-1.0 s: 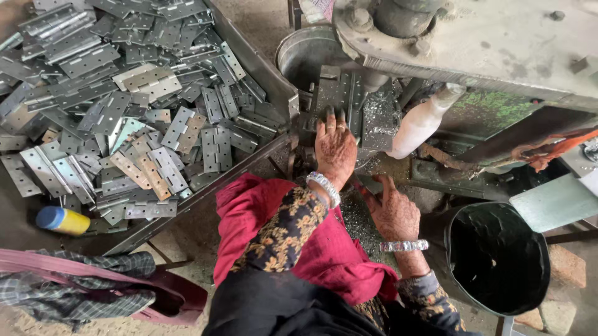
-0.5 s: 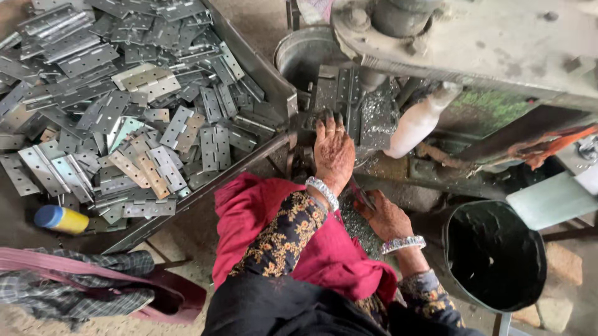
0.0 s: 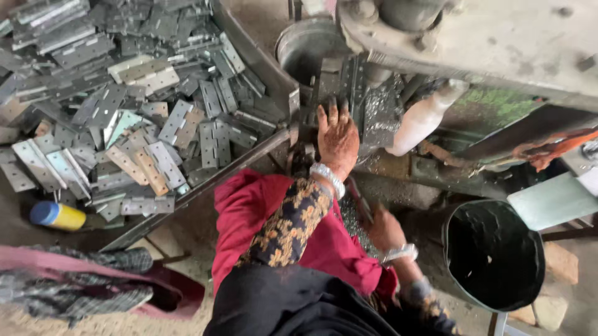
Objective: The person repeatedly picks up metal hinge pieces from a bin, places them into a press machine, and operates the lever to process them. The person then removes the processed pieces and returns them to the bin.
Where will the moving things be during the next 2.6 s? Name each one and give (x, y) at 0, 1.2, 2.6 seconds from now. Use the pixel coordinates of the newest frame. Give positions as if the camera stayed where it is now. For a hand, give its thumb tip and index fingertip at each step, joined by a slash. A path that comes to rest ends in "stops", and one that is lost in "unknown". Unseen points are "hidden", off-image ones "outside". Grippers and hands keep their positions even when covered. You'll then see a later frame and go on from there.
steel hinge: (342, 91) (342, 90) (339, 102)
reddish machine lever: (362, 204) (359, 203) (367, 186)
right hand: (362, 208)/(373, 197) (360, 213)/(370, 201) (376, 178)/(389, 160)

